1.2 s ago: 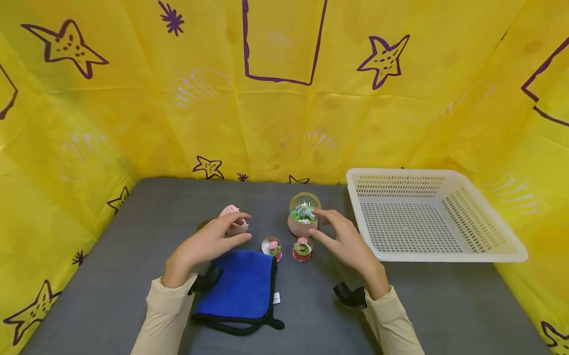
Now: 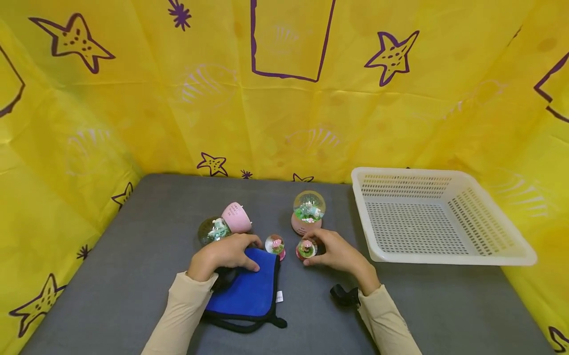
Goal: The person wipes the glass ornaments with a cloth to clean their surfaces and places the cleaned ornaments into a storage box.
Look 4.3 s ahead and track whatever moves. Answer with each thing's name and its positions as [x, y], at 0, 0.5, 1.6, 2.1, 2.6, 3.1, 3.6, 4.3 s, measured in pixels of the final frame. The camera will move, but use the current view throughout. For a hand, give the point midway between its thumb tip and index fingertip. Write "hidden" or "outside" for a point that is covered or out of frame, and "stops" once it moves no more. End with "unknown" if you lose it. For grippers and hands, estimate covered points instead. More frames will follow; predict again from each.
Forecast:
blue cloth with black trim: [242, 284] [238, 280] [249, 219] [269, 229] [280, 234] [286, 244] [285, 242] [285, 237]
small snow globe with pink base and green scenery: [307, 249] [307, 249] [303, 242] [301, 238] [306, 235] [306, 231] stops
left hand: [256, 262] [238, 260] [234, 206] [261, 219] [272, 225] [285, 220] [286, 224] [286, 228]
right hand: [300, 255] [301, 255] [296, 244] [296, 241] [301, 237] stops

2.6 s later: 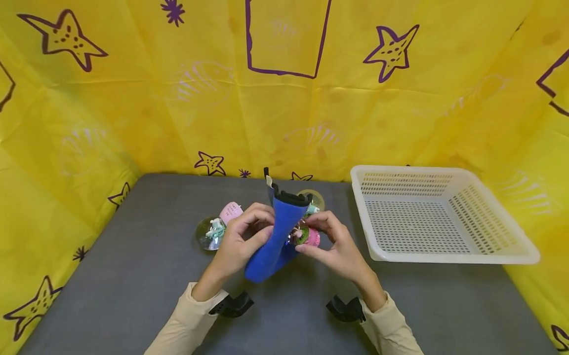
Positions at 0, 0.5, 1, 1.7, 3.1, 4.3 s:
blue cloth with black trim: [278, 236] [284, 245] [283, 244] [284, 238] [275, 247] [273, 249]
left hand: [270, 226] [283, 221] [284, 225] [284, 229] [285, 236] [281, 239]
right hand: [300, 238] [299, 237] [302, 238] [302, 236] [294, 245] [292, 247]

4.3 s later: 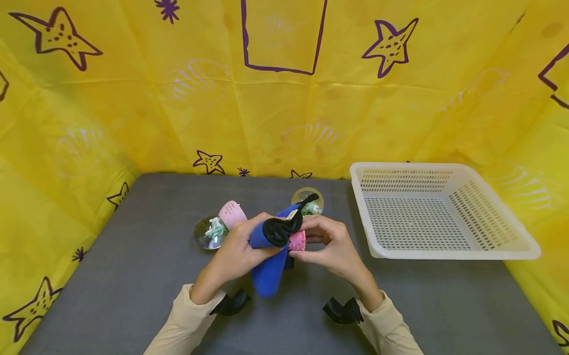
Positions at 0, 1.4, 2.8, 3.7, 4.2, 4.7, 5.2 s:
left hand: [280, 238] [269, 229] [281, 235] [277, 235] [270, 227] [281, 234] [279, 235]
right hand: [291, 246] [290, 247] [298, 240] [296, 239] [293, 244] [293, 242] [294, 235]

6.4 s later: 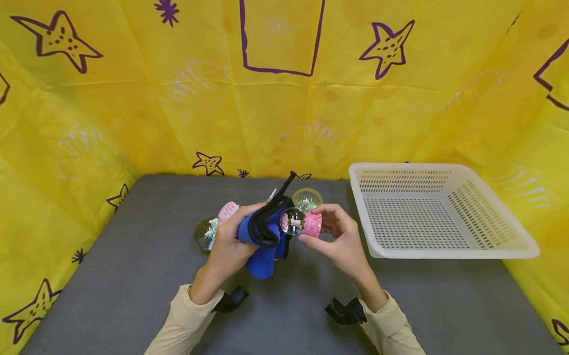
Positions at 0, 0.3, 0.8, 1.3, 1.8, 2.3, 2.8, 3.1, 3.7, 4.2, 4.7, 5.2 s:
blue cloth with black trim: [263, 237] [262, 235] [261, 234] [271, 247] [264, 246] [269, 244] [265, 241] [273, 245] [264, 247] [265, 249] [264, 252] [258, 251]
small snow globe with pink base and green scenery: [300, 223] [300, 226] [300, 234] [301, 243] [295, 241] [297, 234] [292, 235] [300, 236] [292, 241] [292, 241] [292, 244] [286, 249]
left hand: [265, 221] [263, 216] [264, 217] [286, 235] [272, 227] [276, 226] [272, 222] [286, 237] [275, 230] [276, 233] [278, 233] [270, 227]
right hand: [304, 227] [303, 226] [301, 232] [289, 247] [286, 245] [292, 238] [291, 238] [295, 239] [288, 248] [287, 247] [285, 249] [284, 252]

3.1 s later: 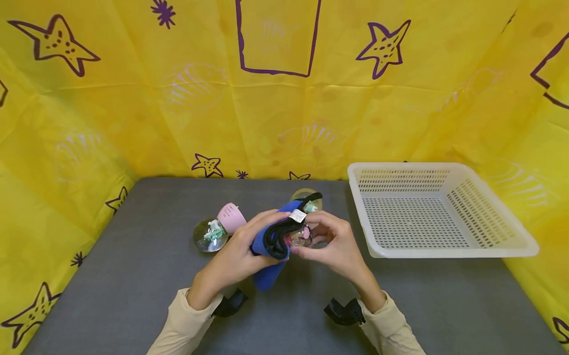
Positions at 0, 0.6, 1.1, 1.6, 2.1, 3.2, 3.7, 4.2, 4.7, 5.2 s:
blue cloth with black trim: [271, 246] [263, 248] [264, 250] [262, 253] [256, 252] [266, 254] [258, 251] [257, 255] [263, 248] [264, 252]
small snow globe with pink base and green scenery: [299, 237] [290, 242] [290, 242] [291, 245] [284, 250] [297, 242] [287, 247] [290, 244] [292, 238] [288, 246]
left hand: [284, 238] [274, 231] [274, 234] [276, 234] [269, 228] [279, 238] [269, 226] [274, 233] [271, 230] [273, 229]
right hand: [293, 240] [286, 248] [286, 248] [284, 250] [283, 253] [288, 247] [287, 249] [285, 246] [285, 245] [291, 250]

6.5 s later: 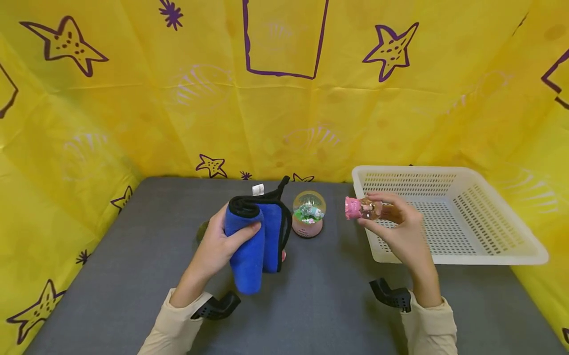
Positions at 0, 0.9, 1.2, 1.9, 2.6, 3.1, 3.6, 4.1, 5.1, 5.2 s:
blue cloth with black trim: [253, 240] [240, 233] [241, 232] [244, 232] [238, 229] [241, 230] [240, 229] [241, 230] [244, 234] [245, 233]
small snow globe with pink base and green scenery: [362, 208] [394, 221] [393, 229] [389, 231] stops
left hand: [253, 218] [236, 212] [237, 211] [241, 212] [236, 209] [241, 213] [244, 211] [245, 212] [250, 218] [251, 218]
right hand: [362, 212] [392, 219] [389, 227] [383, 223] [356, 224] [317, 236] [289, 243] [273, 257] [275, 264] [275, 266]

